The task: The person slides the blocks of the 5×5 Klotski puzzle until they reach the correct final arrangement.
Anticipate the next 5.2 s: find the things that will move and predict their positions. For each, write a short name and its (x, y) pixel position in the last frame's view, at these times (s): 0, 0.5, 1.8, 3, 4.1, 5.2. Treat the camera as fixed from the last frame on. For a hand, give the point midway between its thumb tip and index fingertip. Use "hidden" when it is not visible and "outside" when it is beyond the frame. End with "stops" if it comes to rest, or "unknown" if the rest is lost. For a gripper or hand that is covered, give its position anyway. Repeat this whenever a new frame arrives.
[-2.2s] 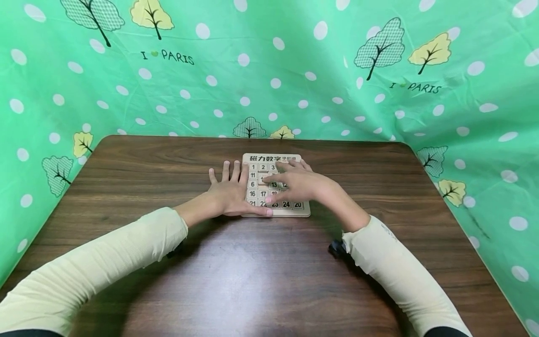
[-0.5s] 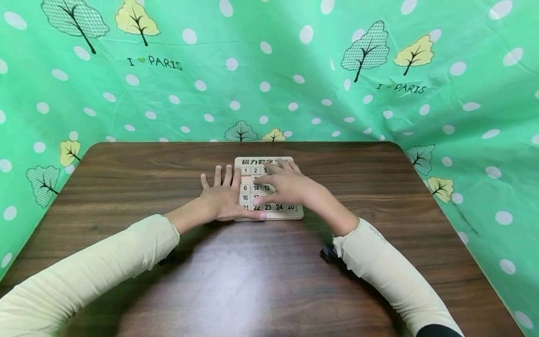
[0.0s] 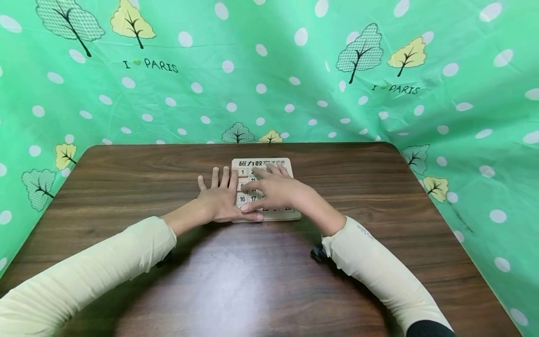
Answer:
right hand: (250, 199) (251, 192) (259, 191) (266, 198) (265, 194) (284, 193)

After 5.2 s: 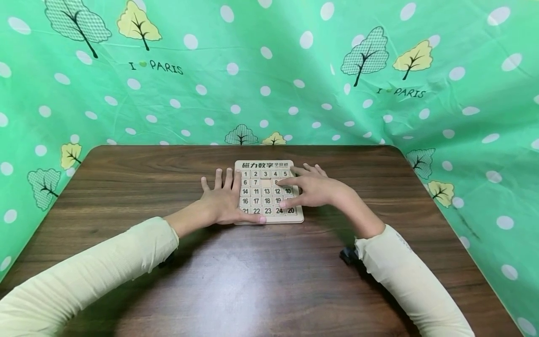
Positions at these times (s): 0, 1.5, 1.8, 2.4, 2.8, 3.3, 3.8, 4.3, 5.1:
right hand: (287, 196) (296, 193) (299, 194) (289, 196) (289, 195) (297, 202) (295, 201) (295, 195) (280, 208)

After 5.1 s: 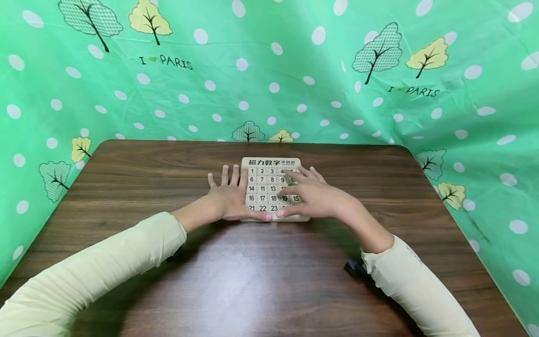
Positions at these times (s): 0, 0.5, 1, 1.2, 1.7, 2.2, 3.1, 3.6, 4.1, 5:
wooden number tile 18: (274, 198) (274, 198) (274, 198) (274, 198) (274, 198) (274, 198) (284, 198) stops
right hand: (287, 206) (299, 205) (296, 202) (292, 209) (296, 207) (302, 206) (293, 208) (284, 208) (272, 211) (282, 209)

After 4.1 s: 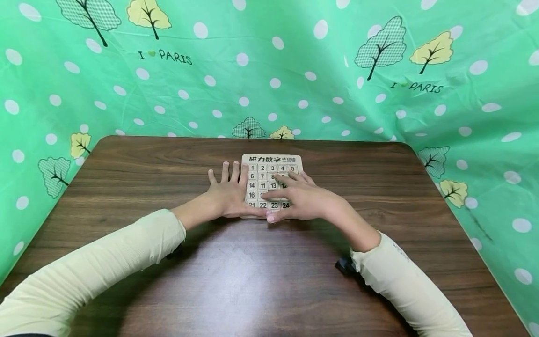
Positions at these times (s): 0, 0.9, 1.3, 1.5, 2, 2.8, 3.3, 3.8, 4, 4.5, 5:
wooden number tile 17: (263, 195) (274, 195) hidden hidden hidden (275, 196) stops
wooden number tile 16: (252, 195) (252, 195) (252, 196) (255, 195) (263, 195) stops
right hand: (273, 209) (282, 207) (263, 209) (265, 209) (276, 208) (263, 203) (264, 211) (273, 202) (271, 201) (262, 201) (280, 198)

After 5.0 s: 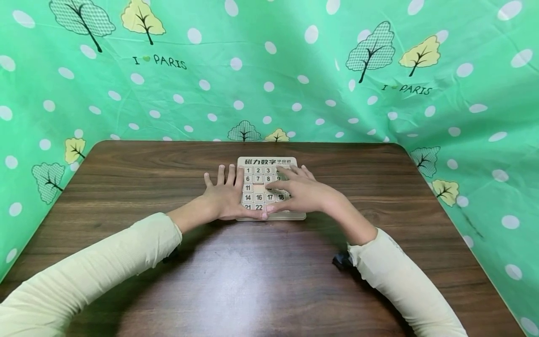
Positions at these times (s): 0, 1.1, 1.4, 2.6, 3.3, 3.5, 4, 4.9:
wooden number tile 17: (269, 198) (269, 198) (269, 198) (269, 198) (269, 198) (269, 198) (271, 198) (281, 198)
right hand: (275, 200) (271, 203) (283, 200) (283, 204) (287, 203) (287, 200) (279, 213) (288, 211)

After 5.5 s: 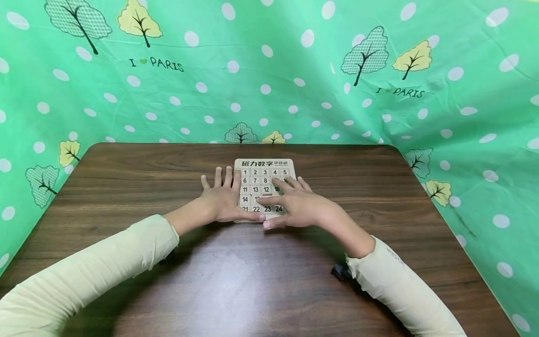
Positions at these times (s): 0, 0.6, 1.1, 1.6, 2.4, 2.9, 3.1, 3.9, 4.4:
wooden number tile 16: (259, 199) (267, 199) (266, 199) (266, 199) (266, 199) (266, 199) (266, 199) (266, 191) (265, 189)
wooden number tile 12: (266, 189) (266, 189) (266, 189) (266, 189) (266, 189) (255, 189) stops
right hand: (269, 214) (279, 212) (266, 205) (265, 211) (277, 203) (265, 205) (266, 205) (272, 205) (264, 208)

